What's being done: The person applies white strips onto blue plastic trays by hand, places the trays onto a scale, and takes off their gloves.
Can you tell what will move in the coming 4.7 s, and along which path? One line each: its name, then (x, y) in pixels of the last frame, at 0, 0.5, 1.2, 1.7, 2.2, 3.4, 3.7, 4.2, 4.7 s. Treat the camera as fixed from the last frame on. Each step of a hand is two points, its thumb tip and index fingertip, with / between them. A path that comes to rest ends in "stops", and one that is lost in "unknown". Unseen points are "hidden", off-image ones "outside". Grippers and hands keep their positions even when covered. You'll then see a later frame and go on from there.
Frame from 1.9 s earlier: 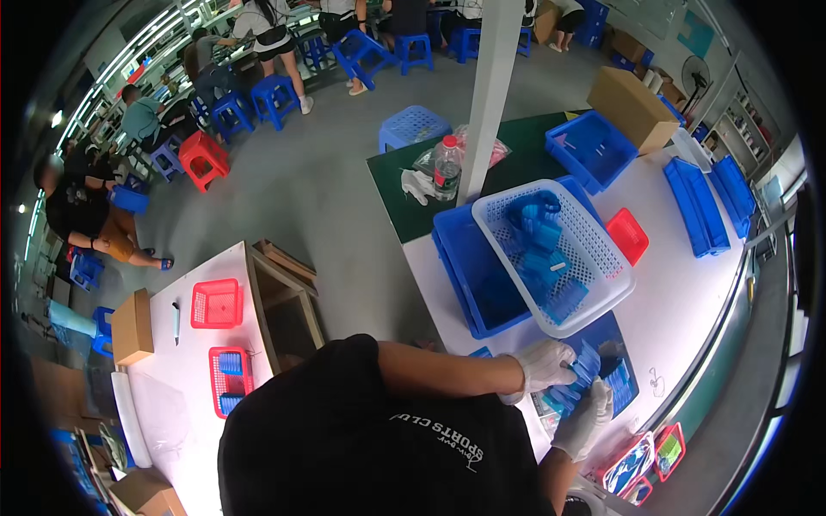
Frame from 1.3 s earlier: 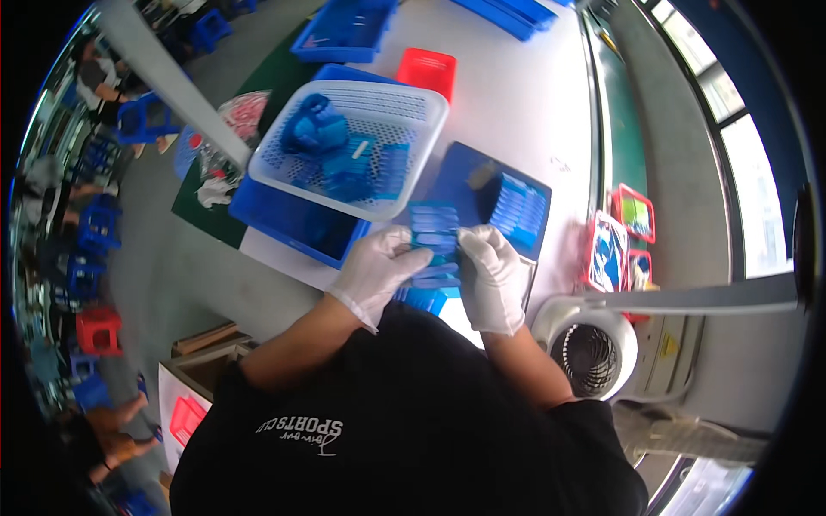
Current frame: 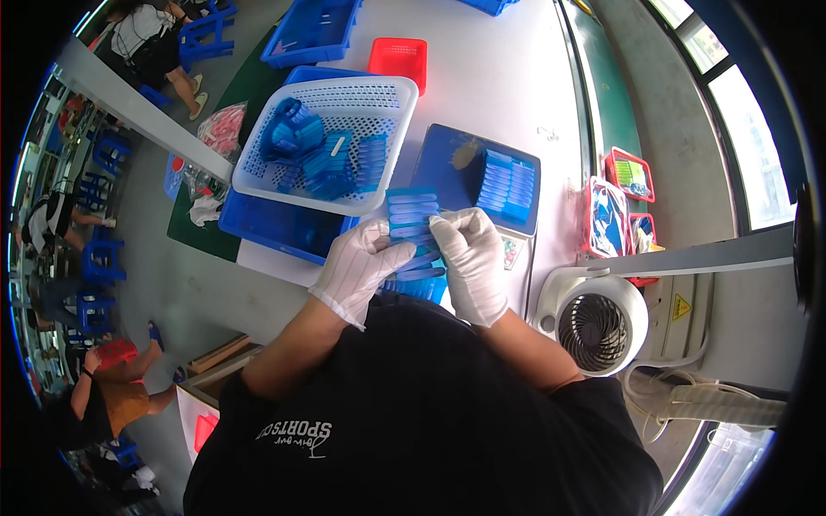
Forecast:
blue plastic sheet with strips: (414, 233) (413, 236) (407, 239) (402, 229) (405, 232) (403, 232) (387, 214) (398, 220) (403, 232)
white strip: hidden hidden hidden hidden hidden (398, 250) (391, 235) (394, 236) (415, 234)
left hand: (411, 250)/(415, 222) (405, 232)/(409, 228) (397, 228)/(407, 222) (391, 226)/(398, 225) (396, 233)/(399, 229) (386, 227)/(393, 224) (382, 200)/(385, 202) (383, 211)/(387, 211) (375, 218)/(382, 220)
right hand: (436, 221)/(441, 228) (434, 219)/(443, 230) (449, 212)/(454, 220) (437, 208)/(432, 218) (414, 224)/(422, 243) (438, 233)/(448, 229) (411, 256)/(422, 233) (406, 259)/(415, 235) (442, 234)/(446, 243)

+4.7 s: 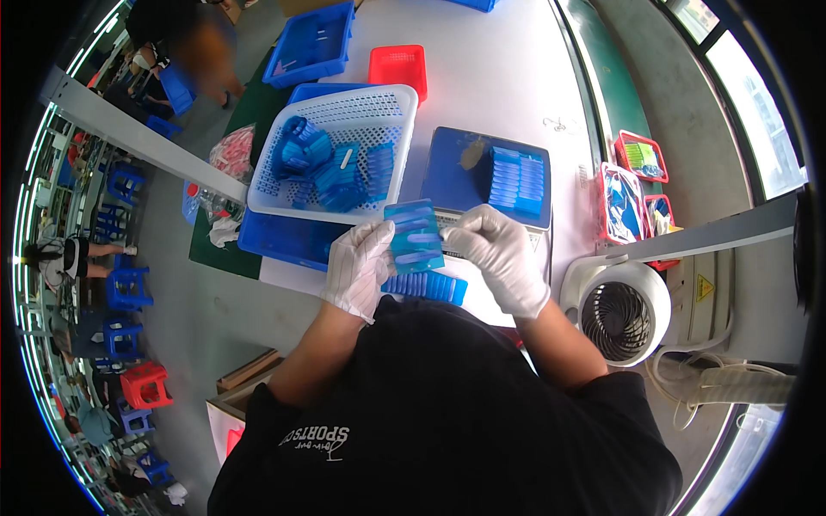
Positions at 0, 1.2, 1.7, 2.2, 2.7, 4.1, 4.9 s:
left hand: (385, 225)/(393, 227) (397, 226)/(403, 225) (398, 225)/(409, 224) (411, 247)/(417, 230) (409, 246)/(413, 219) stops
right hand: (451, 235)/(456, 243) (442, 240)/(444, 245) (438, 238)/(443, 249) (436, 241)/(446, 252) (436, 236)/(451, 244) (433, 225)/(440, 231) (440, 217)/(445, 232)

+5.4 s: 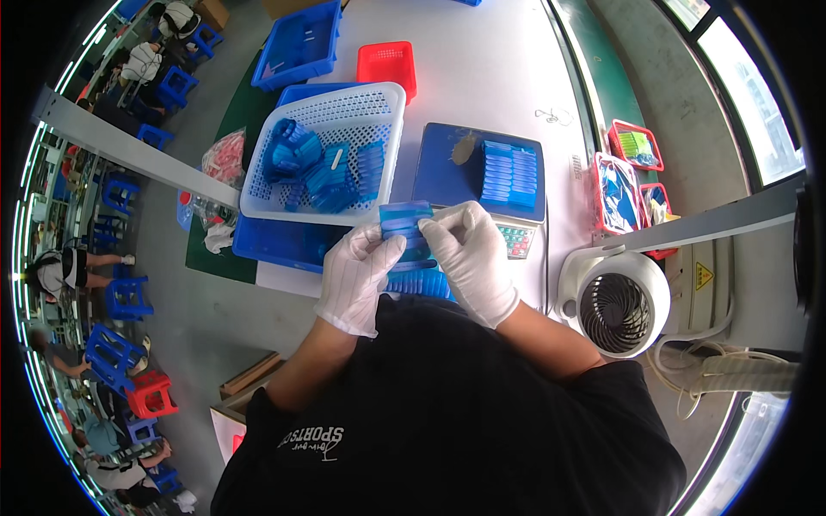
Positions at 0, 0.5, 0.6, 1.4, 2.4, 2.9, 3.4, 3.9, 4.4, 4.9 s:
blue plastic sheet with strips: (408, 235) (384, 225) (397, 223) (429, 222) (426, 242) (423, 245) (421, 247) (398, 249) (390, 244) (404, 232)
left hand: (401, 243)/(407, 224) (371, 227)/(371, 224) (383, 233)/(381, 229) (414, 225)/(409, 218) (402, 406)/(340, 389) (272, 353)/(146, 309) (275, 228)/(204, 226) (340, 215)/(383, 218) (375, 233)/(377, 232) (398, 231)/(403, 237)
right hand: (427, 224)/(438, 232) (489, 185)/(494, 191) (450, 203)/(457, 211) (442, 208)/(462, 228) (439, 224)/(451, 240) (436, 229)/(449, 243) (436, 228)/(447, 243) (410, 232)/(415, 244) (408, 248)/(421, 254) (422, 234)/(429, 216)

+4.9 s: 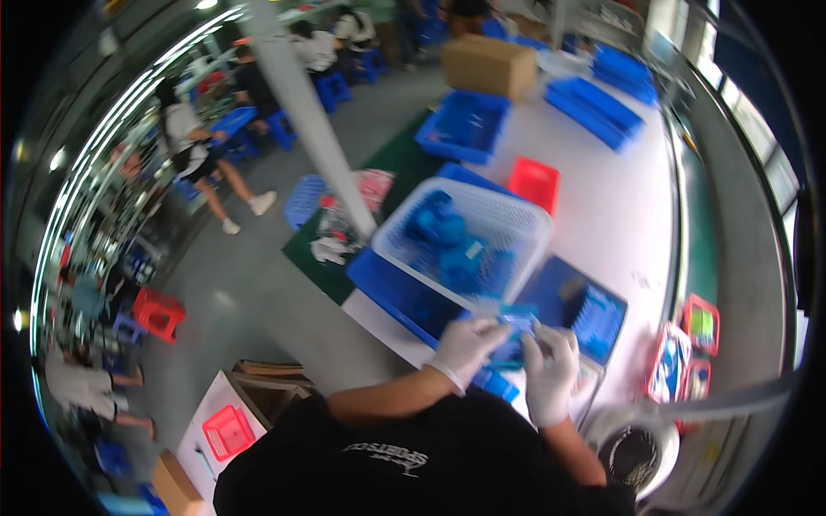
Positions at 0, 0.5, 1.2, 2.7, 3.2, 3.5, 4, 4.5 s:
blue plastic sheet with strips: (512, 333) (519, 328) (515, 338) (508, 364) (508, 363) (503, 351) (503, 362) (507, 361)
white strip: hidden hidden hidden hidden (547, 330) (531, 344) (520, 347) (527, 331)
left hand: (508, 330)/(508, 336) (518, 325)/(516, 330) (524, 346)/(517, 313) (521, 340)/(523, 345) (525, 339)/(523, 336) (517, 325)/(519, 324) (517, 343)/(515, 347) (533, 337)/(522, 346)
right hand: (525, 340)/(538, 329) (531, 336)/(543, 323) (530, 335)/(539, 336) (521, 363)/(528, 360) (559, 337)/(558, 338) (547, 348)/(542, 352) (537, 348)/(533, 356) (540, 338)/(530, 329)

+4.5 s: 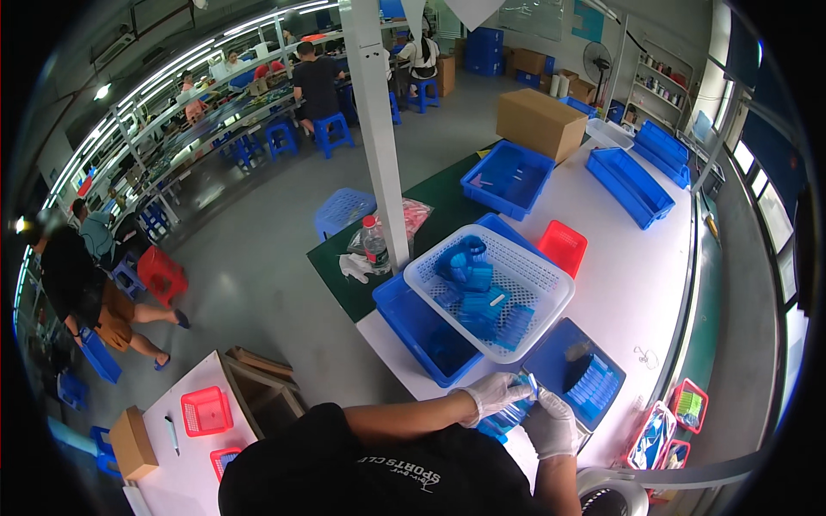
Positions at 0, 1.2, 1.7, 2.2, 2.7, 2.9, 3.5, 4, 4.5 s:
blue plastic sheet with strips: (510, 408) (523, 391) (515, 383) (522, 387) (524, 388) (524, 389) (522, 383) (523, 381) (537, 383)
left hand: (540, 390)/(526, 397) (523, 392)/(523, 370) (511, 394)/(521, 363) (510, 402)/(521, 367) (514, 405)/(524, 374) (518, 401)/(523, 381) (519, 379)/(505, 383) (520, 371)/(514, 376) (522, 369)/(518, 374)
right hand: (544, 393)/(536, 383) (558, 393)/(550, 396) (543, 398)/(539, 402) (548, 390)/(540, 397) (542, 391)/(538, 401) (539, 391)/(538, 402) (540, 389)/(548, 400) (533, 383)/(525, 393) (552, 375)/(546, 393)

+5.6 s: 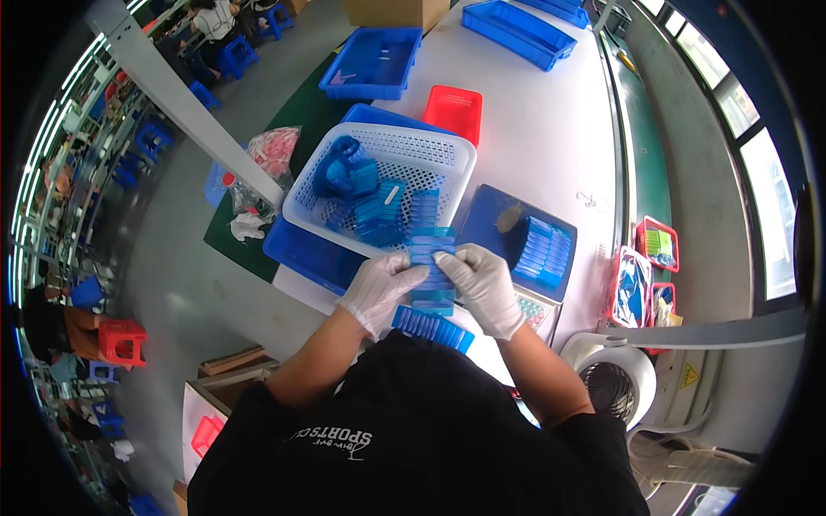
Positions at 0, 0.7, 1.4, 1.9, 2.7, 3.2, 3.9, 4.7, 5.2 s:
blue plastic sheet with strips: (432, 270) (323, 260) (329, 240) (424, 229) (417, 274) (431, 295) (431, 289) (439, 278) (444, 288)
white strip: (391, 195) (391, 197) (396, 186) (419, 287) (449, 264) (448, 273) (449, 263) (447, 285) hidden
left hand: (431, 269)/(434, 267) (309, 255)/(310, 264) (313, 232)/(322, 226) (414, 229)/(410, 227) (414, 246)/(402, 207) (430, 274)/(433, 256) (429, 265)/(428, 253) (416, 257)/(408, 220) (421, 272)/(421, 232)
right hand: (440, 256)/(445, 270) (422, 189)/(407, 188) (404, 200)/(409, 195) (441, 303)/(439, 298) (481, 282)/(480, 274) (477, 280)/(477, 269) (472, 271)/(482, 266) (477, 287)/(481, 291) (474, 296)/(474, 299)

